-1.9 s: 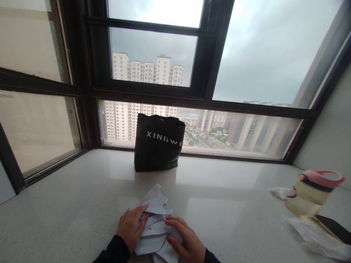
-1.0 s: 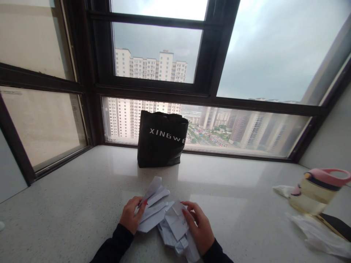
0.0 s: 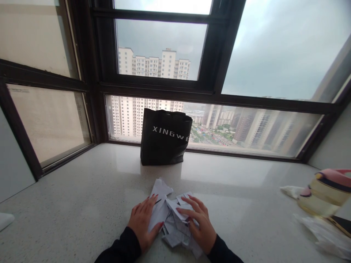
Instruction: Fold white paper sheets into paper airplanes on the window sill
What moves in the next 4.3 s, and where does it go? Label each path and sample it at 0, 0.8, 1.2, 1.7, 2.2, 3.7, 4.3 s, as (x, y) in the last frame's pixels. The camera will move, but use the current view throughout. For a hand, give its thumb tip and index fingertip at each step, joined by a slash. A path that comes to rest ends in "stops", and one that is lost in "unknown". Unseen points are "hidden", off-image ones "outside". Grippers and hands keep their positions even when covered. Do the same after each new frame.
left hand: (158, 222)/(158, 198) (148, 205)/(143, 189) (145, 205)/(133, 190) (158, 219)/(160, 200) (152, 217)/(156, 196) (146, 201)/(147, 198) (154, 213)/(159, 218)
right hand: (190, 219)/(178, 213) (181, 226)/(174, 209) (182, 217)/(182, 196) (177, 245)/(167, 216) (175, 238)/(174, 204) (188, 216)/(181, 217) (196, 206)/(190, 206)

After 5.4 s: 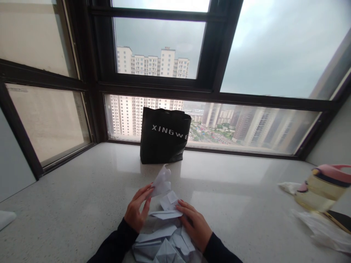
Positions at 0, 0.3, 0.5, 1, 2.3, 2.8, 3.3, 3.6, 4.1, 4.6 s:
white paper airplane: (161, 183) (167, 212) (165, 222) hidden (119, 188) stops
square origami with star creases: (166, 254) (166, 254) hidden hidden (116, 227) (120, 227) stops
left hand: (149, 201)/(155, 190) (148, 209)/(157, 211) (155, 216)/(164, 215) (173, 252)/(178, 227) (157, 215)/(160, 199) (168, 237)/(171, 215) stops
right hand: (181, 217)/(174, 207) (190, 214)/(178, 202) (197, 216)/(184, 204) (192, 216)/(182, 205) (179, 227)/(172, 208) (177, 227)/(170, 212) stops

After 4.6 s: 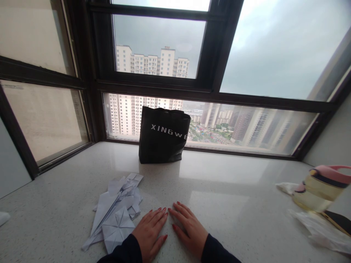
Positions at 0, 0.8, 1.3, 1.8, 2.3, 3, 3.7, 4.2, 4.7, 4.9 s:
white paper airplane: (104, 208) (104, 208) (104, 208) (104, 208) (104, 208) (104, 208) (104, 208) (136, 208) (136, 201) (141, 202)
white paper airplane: (116, 188) (116, 188) (116, 188) (116, 188) (116, 188) (116, 188) (116, 188) (150, 190) hidden hidden
square origami with star creases: (117, 228) (117, 228) (117, 228) (120, 231) (138, 241) (143, 250) stops
small folded paper square: (134, 179) (134, 179) (134, 179) (135, 179) (151, 181) (159, 186) stops
left hand: (166, 237)/(170, 217) (167, 237)/(170, 217) (162, 227)/(172, 212) (129, 193)/(125, 183) (148, 199)/(147, 188) (156, 208)/(154, 190) (136, 197)/(134, 195) (138, 196)/(135, 200) (135, 187)/(133, 191) (141, 188)/(140, 193)
right hand: (176, 228)/(169, 212) (175, 228)/(169, 212) (176, 228)/(169, 213) (175, 228)/(168, 211) (175, 228)/(168, 211) (176, 227)/(168, 211) (178, 221)/(169, 218) (165, 249)/(159, 236) (172, 231)/(166, 234) (171, 230)/(166, 230)

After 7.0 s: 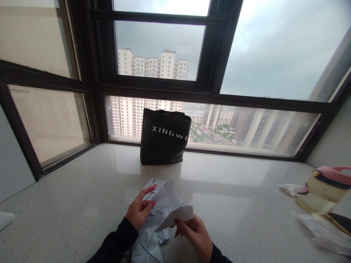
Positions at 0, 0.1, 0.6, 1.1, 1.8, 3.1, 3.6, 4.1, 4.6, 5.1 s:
white paper airplane: (177, 217) (177, 216) (182, 207) (180, 207) (184, 203) (182, 203) (182, 203) (176, 214) (176, 215) (177, 210)
white paper airplane: (166, 197) (170, 200) (175, 199) (178, 201) (180, 198) (179, 198) (180, 198) hidden hidden hidden
white paper airplane: (142, 193) (142, 193) (142, 193) (142, 193) (145, 191) (134, 210) (142, 194) (166, 205) (170, 204) (171, 201)
left hand: (156, 203)/(154, 188) (160, 209)/(158, 190) (167, 226)/(171, 207) (170, 227)/(173, 207) (145, 201)/(151, 195) (133, 208)/(137, 208) (147, 198)/(146, 188) (163, 214)/(168, 212) (165, 219)/(171, 212) (169, 226)/(175, 216)
right hand: (177, 221)/(175, 222) (178, 220)/(176, 221) (182, 211)/(181, 215) (180, 213)/(181, 214) (184, 208)/(188, 218) (183, 209)/(186, 218) (184, 208)/(186, 216) (176, 218)/(179, 227) (176, 218)/(177, 225) (178, 217)/(181, 209)

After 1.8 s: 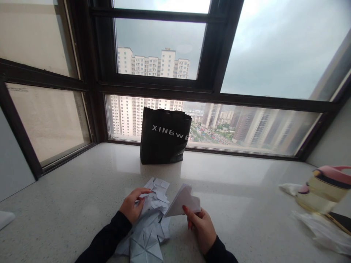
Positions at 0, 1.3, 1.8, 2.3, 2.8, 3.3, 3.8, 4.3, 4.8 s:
white paper airplane: (184, 202) (182, 203) (183, 203) (176, 214) (176, 214) (177, 209) (177, 210) (176, 213) (176, 213)
white paper airplane: (145, 191) (134, 209) (142, 194) (166, 204) (170, 203) (171, 200) (171, 200) (169, 204) (170, 203)
left hand: (145, 200)/(151, 194) (133, 207)/(137, 207) (147, 197)/(146, 187) (163, 213)/(169, 211) (166, 219)/(172, 211) (169, 225)/(175, 215) (169, 223)/(171, 209) (167, 215)/(174, 215) (169, 217)/(177, 220)
right hand: (184, 207)/(188, 217) (183, 208)/(186, 217) (184, 207)/(186, 215) (176, 217)/(179, 226) (177, 217)/(177, 224) (178, 216)/(182, 208) (177, 219)/(177, 218) (175, 223)/(176, 221) (176, 222)/(176, 220)

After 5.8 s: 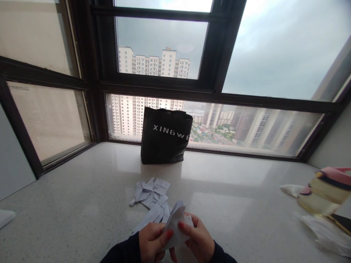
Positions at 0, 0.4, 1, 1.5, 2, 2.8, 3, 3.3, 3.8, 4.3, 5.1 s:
white paper airplane: (178, 230) (178, 215) (186, 206) stops
narrow folded paper airplane: (152, 213) (154, 210) (156, 208) (155, 209) (149, 223) stops
small folded white origami: (146, 190) (146, 190) (146, 190) (146, 190) (147, 189) (150, 181) (151, 181) (150, 189) (142, 182) (134, 187) (127, 196)
left hand: (173, 230)/(183, 243) (159, 206)/(163, 210) (151, 208)/(146, 211) (145, 205)/(146, 210) (132, 203)/(143, 203) (137, 191)/(142, 184) (137, 191)/(142, 183) (135, 193)/(143, 196) (139, 188)/(137, 179) (128, 192)/(132, 180) (137, 210)/(150, 206)
right hand: (182, 225)/(179, 228) (185, 211)/(185, 214) (190, 205)/(193, 213) (191, 204)/(192, 209) (192, 204)/(194, 213) stops

